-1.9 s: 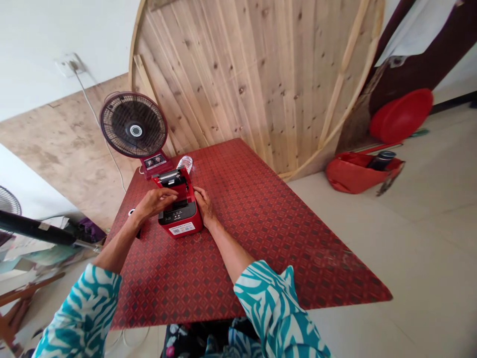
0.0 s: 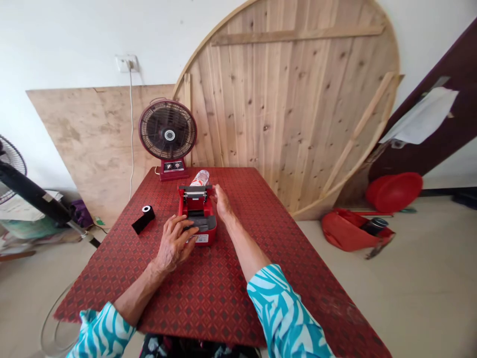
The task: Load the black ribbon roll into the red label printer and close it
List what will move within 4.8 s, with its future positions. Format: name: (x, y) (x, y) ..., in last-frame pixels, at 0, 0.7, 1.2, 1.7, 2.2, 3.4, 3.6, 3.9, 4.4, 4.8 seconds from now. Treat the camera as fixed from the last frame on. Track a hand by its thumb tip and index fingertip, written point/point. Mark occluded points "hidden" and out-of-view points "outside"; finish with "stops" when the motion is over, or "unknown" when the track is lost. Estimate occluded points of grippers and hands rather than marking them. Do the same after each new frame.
black ribbon roll: (195, 213) (195, 213) (195, 213) (195, 213) (195, 213) (198, 209) (198, 210) (200, 203) (168, 204) (167, 206)
left hand: (193, 236)/(198, 230) (182, 209)/(178, 200) (182, 212)/(180, 203) (179, 219)/(180, 207) (180, 220)/(180, 208) (193, 212)/(198, 213) (193, 212)/(199, 211) (192, 207)/(200, 199) (165, 204)/(167, 198) (155, 196)/(152, 189)
right hand: (217, 184)/(206, 189) (211, 205)/(211, 198) (215, 207)/(212, 202) stops

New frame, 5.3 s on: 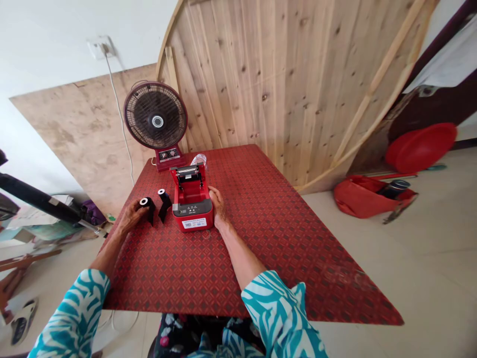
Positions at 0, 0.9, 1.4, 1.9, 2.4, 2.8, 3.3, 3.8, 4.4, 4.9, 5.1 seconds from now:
black ribbon roll: (147, 206) (192, 194) (193, 199) (194, 199) (192, 199) (192, 199) hidden hidden hidden hidden hidden
left hand: (151, 205)/(148, 201) (190, 198)/(195, 194) (189, 199)/(189, 196) (191, 203)/(194, 204) (191, 217)/(194, 215) (191, 219)/(195, 216) (189, 222)/(194, 216) (176, 198)/(172, 190) (177, 200)/(174, 190) (176, 208)/(175, 193) (175, 208)/(175, 193)
right hand: (211, 192)/(207, 187) (210, 191)/(206, 186) (210, 191)/(206, 186) (210, 191)/(206, 187) (210, 191)/(206, 187) (209, 174)/(205, 172) (206, 188)/(206, 188) (207, 191)/(206, 186) (209, 191)/(209, 184) (212, 193)/(209, 190) (212, 193)/(207, 189)

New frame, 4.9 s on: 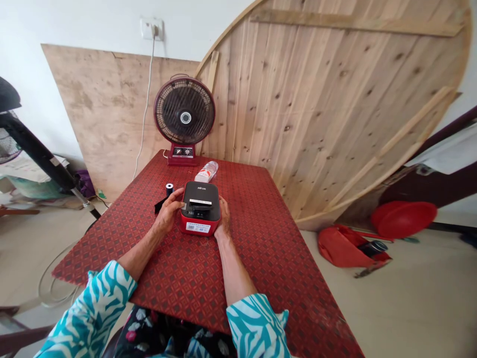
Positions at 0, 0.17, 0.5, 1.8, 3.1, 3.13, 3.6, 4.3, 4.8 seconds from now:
black ribbon roll: (169, 190) (169, 190) (169, 190) (169, 190) (169, 190) (169, 190) (169, 190) (182, 184) (202, 196)
black ribbon roll: hidden hidden hidden (197, 197) (158, 185) stops
left hand: (183, 205)/(186, 190) (183, 205)/(185, 189) (184, 205)/(186, 189) (200, 200)/(202, 204) (162, 185)/(160, 178) (162, 186)/(160, 179) (164, 187)/(167, 180) (181, 186)/(181, 178) (199, 199)/(203, 194)

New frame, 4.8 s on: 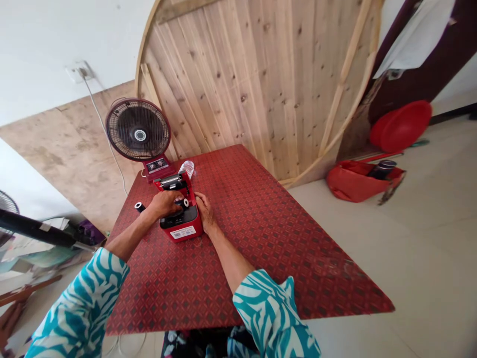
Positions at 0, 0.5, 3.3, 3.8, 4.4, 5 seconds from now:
left hand: (179, 208)/(183, 201) (180, 208)/(184, 206) (162, 211)/(162, 203) (168, 212)/(164, 201) (164, 221)/(164, 208) (165, 222)/(165, 208)

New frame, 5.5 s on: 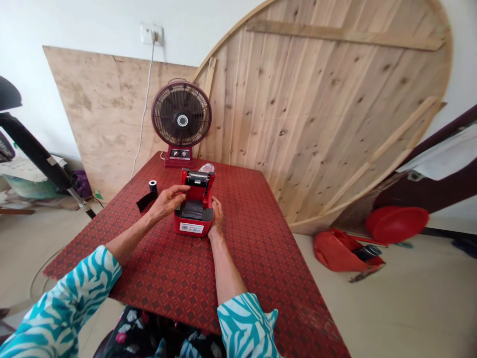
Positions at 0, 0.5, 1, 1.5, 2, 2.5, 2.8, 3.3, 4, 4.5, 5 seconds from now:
black ribbon roll: (194, 203) (194, 200) (194, 200) (192, 191) (169, 185) stops
black ribbon roll: (154, 188) (154, 188) (154, 188) (154, 188) (154, 188) (154, 188) (153, 189) (179, 188) (193, 199) stops
left hand: (187, 198)/(191, 190) (198, 198)/(197, 198) (194, 205)/(199, 204) (187, 196)/(194, 190) (166, 185)/(169, 181) (156, 178)/(155, 174) (156, 192)/(156, 185) (177, 192)/(180, 185) (193, 204)/(197, 206) (192, 214)/(195, 205) (194, 218)/(195, 219)

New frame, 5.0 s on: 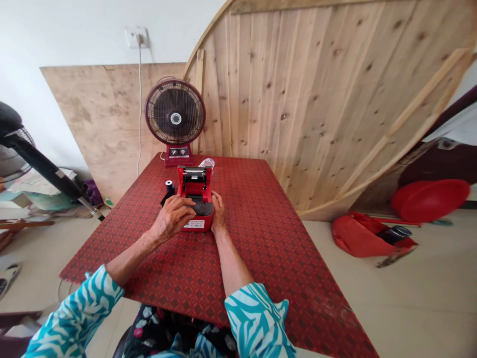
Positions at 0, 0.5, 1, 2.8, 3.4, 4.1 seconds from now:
left hand: (193, 214)/(195, 216) (192, 220)/(195, 220) (192, 222)/(195, 220) (177, 203)/(181, 188) (178, 204)/(181, 187) (201, 198)/(199, 195)
right hand: (214, 196)/(210, 192) (215, 186)/(212, 183) (212, 188)/(212, 189) (214, 196)/(211, 191) stops

